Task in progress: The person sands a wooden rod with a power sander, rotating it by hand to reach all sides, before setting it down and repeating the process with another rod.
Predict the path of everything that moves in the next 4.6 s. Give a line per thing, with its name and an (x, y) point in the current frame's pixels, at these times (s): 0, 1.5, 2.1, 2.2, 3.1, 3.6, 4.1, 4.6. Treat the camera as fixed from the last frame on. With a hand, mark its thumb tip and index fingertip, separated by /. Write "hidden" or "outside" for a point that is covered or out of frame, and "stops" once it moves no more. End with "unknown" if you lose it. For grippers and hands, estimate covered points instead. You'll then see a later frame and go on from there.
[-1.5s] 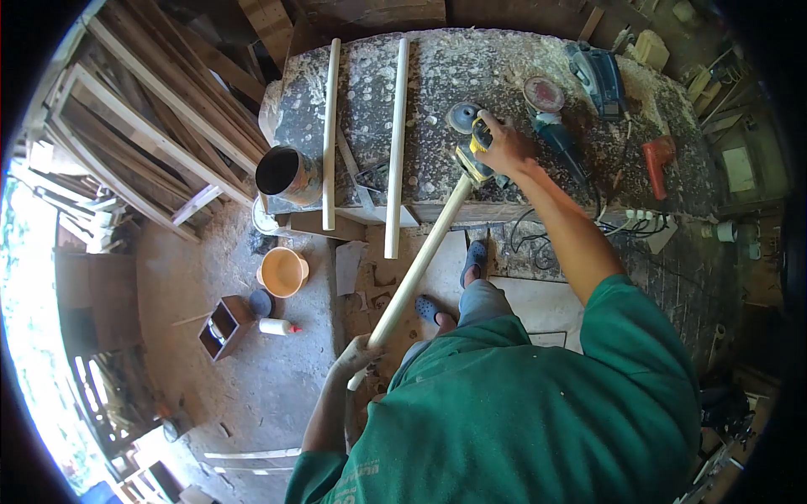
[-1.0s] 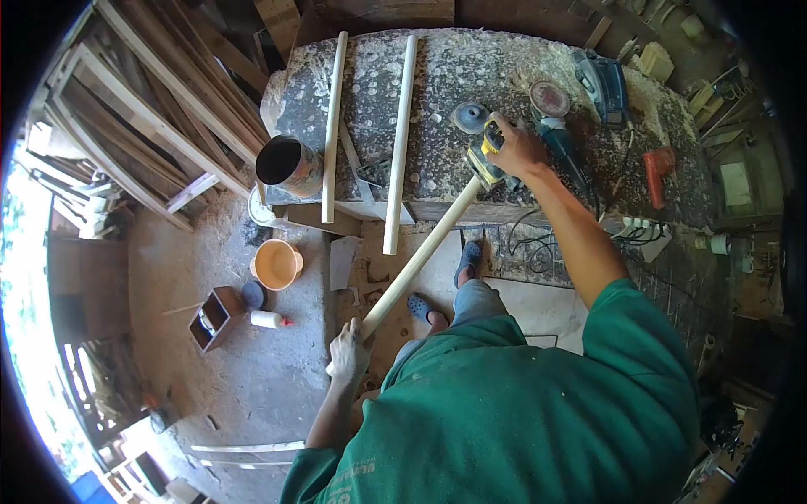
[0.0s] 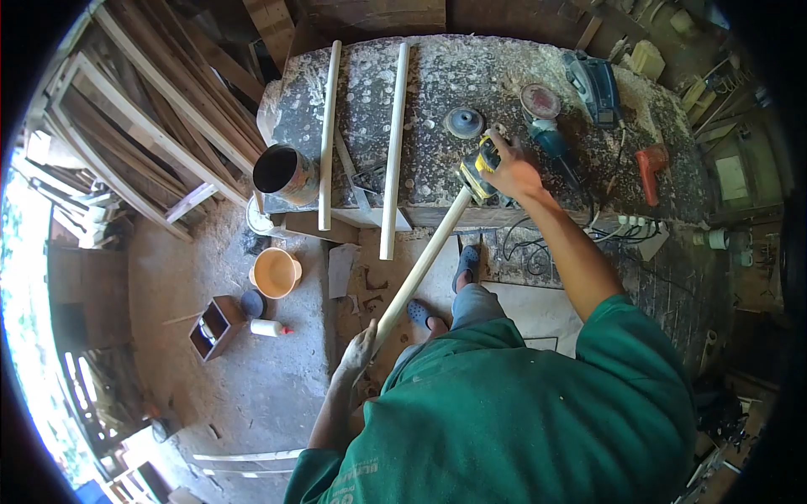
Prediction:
yellow and black power sander: (483, 170) (483, 169) (468, 158) (464, 159) (507, 184) (482, 151) (475, 152) (461, 157)
pale wooden rod: (420, 268) (413, 260) (412, 259) (413, 259) (410, 255) (404, 253) (407, 254) (407, 264)
left hand: (383, 335)/(377, 339) (375, 325)/(363, 314) (382, 329)/(376, 331) (384, 328)/(376, 333) (378, 322)/(368, 317) (364, 311)/(351, 304) (370, 322)/(356, 315) (380, 330)/(368, 328)
right hand: (484, 171)/(492, 129) (484, 177)/(487, 132) (470, 162)/(469, 122) (466, 162)/(462, 122) (512, 191)/(517, 151) (487, 152)/(481, 111) (478, 154)/(477, 114) (466, 159)/(462, 118)

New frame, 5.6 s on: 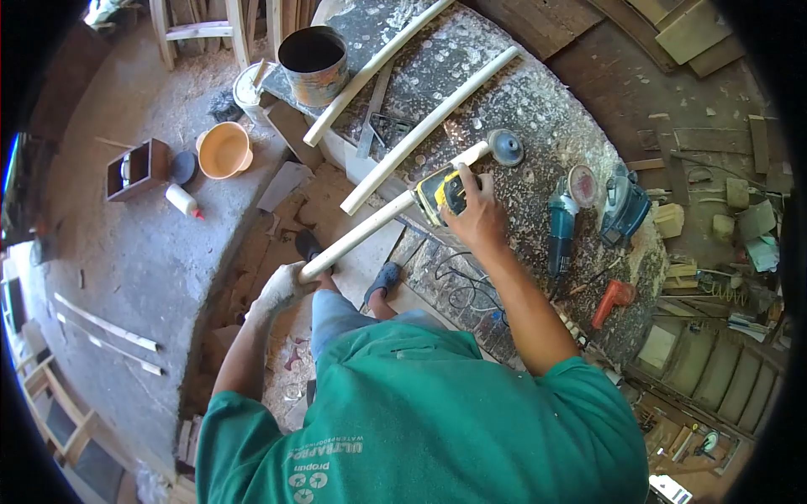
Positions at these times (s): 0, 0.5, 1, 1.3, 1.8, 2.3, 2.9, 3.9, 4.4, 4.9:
yellow and black power sander: (445, 195) (508, 206) (484, 186) (481, 191) (477, 207) (467, 216) (465, 199) (489, 174) (460, 205) (501, 213)
pale wooden rod: (376, 220) (393, 210) (393, 222) (386, 221) (393, 240) (401, 238) (404, 238) (400, 233) (422, 257) (416, 241)
left hand: (318, 287)/(311, 273) (337, 251)/(328, 237) (311, 282)/(310, 276) (312, 265)/(303, 254) (311, 276)/(309, 256) (322, 283)/(321, 269) (320, 274)/(319, 261) (333, 280)/(327, 267) (344, 294)/(340, 285) (336, 273)/(334, 262)
right hand: (447, 208)/(462, 166) (511, 217)/(537, 177) (487, 198)/(508, 158) (483, 198)/(507, 158) (481, 209)/(497, 165) (472, 227)/(491, 186) (468, 197)/(471, 154) (493, 171)/(498, 131) (462, 222)/(483, 177) (501, 217)/(521, 177)

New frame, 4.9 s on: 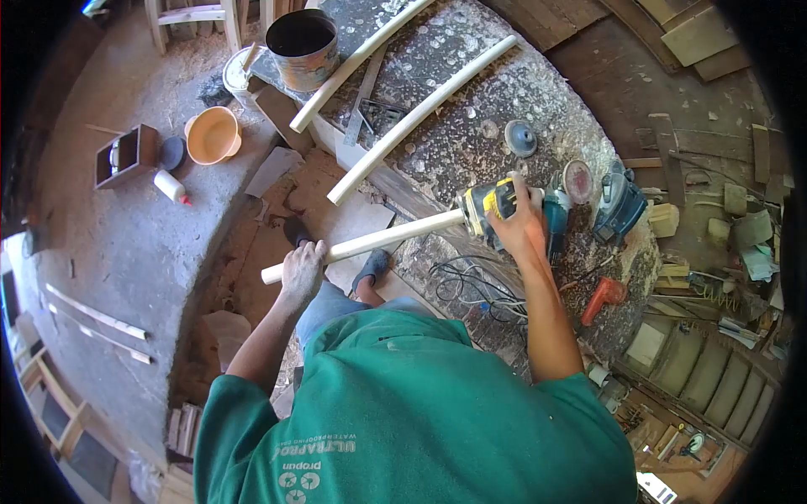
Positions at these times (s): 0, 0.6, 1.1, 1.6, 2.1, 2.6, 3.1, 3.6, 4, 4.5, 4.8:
yellow and black power sander: (492, 207) (487, 202) (489, 206) (496, 214) (511, 215) (502, 218) (488, 226) (536, 213) (493, 241) (533, 287) (533, 320)
pale wooden rod: (403, 232) (408, 226) (410, 234) (415, 237) (416, 242) (414, 241) (416, 250) (428, 247) (425, 247) (463, 112) (612, 61)
left hand: (321, 262)/(319, 252) (341, 291)/(339, 290) (343, 282)/(335, 269) (345, 279)/(340, 263) (352, 283)/(344, 274) (348, 279)/(341, 266) (348, 286)/(342, 274) (359, 292)/(346, 288) (352, 287)/(348, 271) (378, 48)/(450, 35) (588, 172)/(584, 93)
right hand: (492, 210)/(515, 170) (485, 212)/(513, 175) (489, 215)/(514, 177) (497, 223)/(523, 188) (512, 222)/(539, 190) (502, 226)/(526, 188) (490, 236)/(506, 190) (538, 217)/(568, 187) (487, 253)/(513, 214) (526, 297)/(566, 274) (528, 327)/(565, 311)

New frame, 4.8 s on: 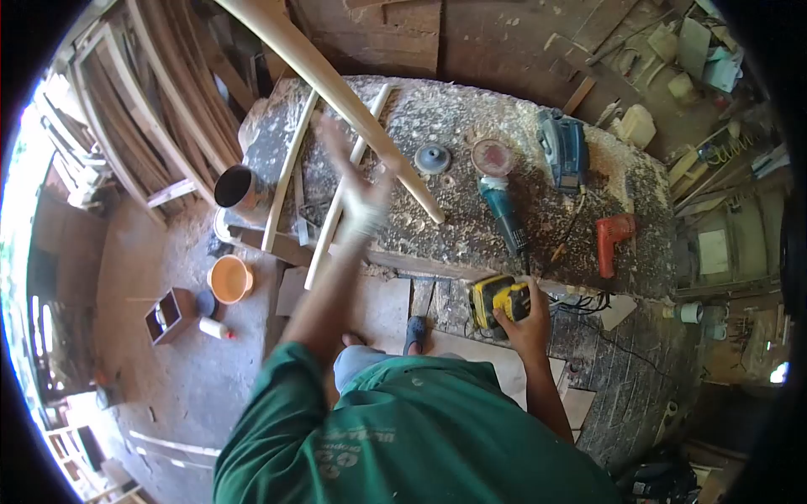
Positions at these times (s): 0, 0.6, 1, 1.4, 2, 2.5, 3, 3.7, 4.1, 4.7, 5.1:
yellow and black power sander: (499, 302) (510, 299) (426, 268) (360, 302) (343, 308) (346, 301) (359, 275) (391, 278) (342, 316) (361, 274) (418, 251)
pale wooden rod: (330, 83) (380, 211) (376, 295) (370, 298) (370, 301) (369, 304) (368, 300) (379, 304) (378, 299) (376, 296) (375, 291)
left hand: (401, 157)/(332, 121) (349, 312)/(341, 312) (336, 358)/(331, 352) (336, 356)/(331, 347) (330, 350)/(324, 346) (332, 354)/(327, 346) (332, 350)/(327, 343) (342, 360)/(338, 353) (339, 354)/(333, 348) (330, 350)/(326, 344) (333, 351)/(325, 344)
right hand: (500, 312)/(528, 276) (510, 308)/(535, 274) (433, 276)/(433, 235) (372, 313)/(356, 274) (353, 320)/(334, 281) (357, 308)/(338, 271) (359, 275)/(344, 239) (397, 282)/(389, 243) (350, 327)/(331, 291) (358, 276)/(353, 237) (419, 256)/(429, 217)

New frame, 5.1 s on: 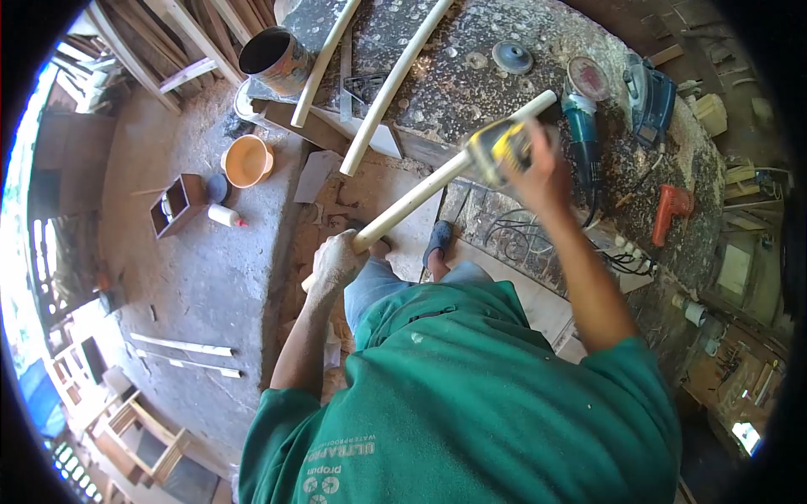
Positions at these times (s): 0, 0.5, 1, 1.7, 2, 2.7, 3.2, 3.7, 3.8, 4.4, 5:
yellow and black power sander: (501, 151) (399, 173) (487, 108) (511, 121) (445, 141) (460, 127) (526, 117) (392, 191) (446, 156) (383, 194) (480, 126)
pale wooden rod: (427, 188) (426, 181) (419, 175) (431, 176) (429, 173) (432, 178) stops
right hand: (501, 157)/(523, 115) (401, 195)/(419, 139) (485, 101)/(514, 71) (511, 117)/(547, 96) (435, 150)/(466, 116) (462, 125)/(481, 97) (520, 114)/(555, 87) (399, 212)/(398, 167) (443, 169)/(458, 134) (387, 212)/(383, 168) (467, 129)/(509, 99)

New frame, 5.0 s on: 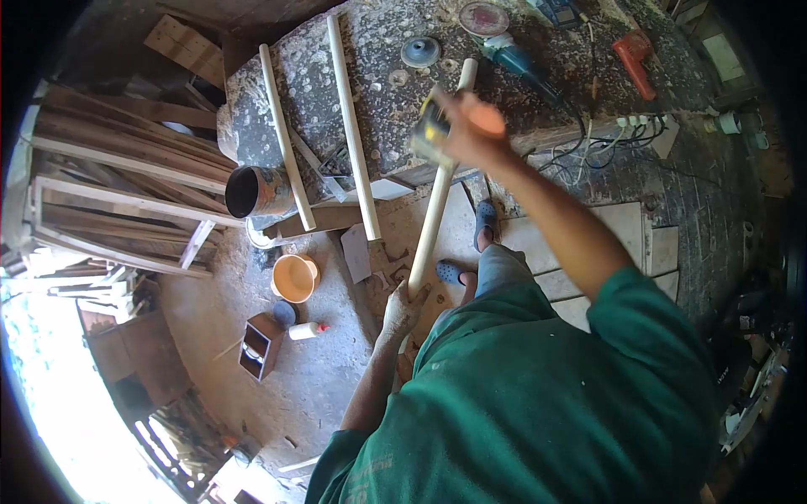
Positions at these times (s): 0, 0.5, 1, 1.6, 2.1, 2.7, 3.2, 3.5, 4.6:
yellow and black power sander: (435, 131) (448, 114) (408, 233) (416, 154) (425, 91) (423, 128) (412, 198) (431, 112) (393, 164)
pale wooden rod: (440, 189) (429, 196) (432, 189) (426, 197) (427, 193) (430, 199) (422, 200) (427, 201) (429, 200)
right hand: (428, 142)/(438, 93) (442, 114)/(446, 69) (420, 243)/(397, 216) (424, 160)/(410, 111) (426, 86)/(413, 50) (429, 131)/(404, 94) (416, 210)/(395, 167) (431, 118)/(421, 72) (401, 172)/(383, 132)

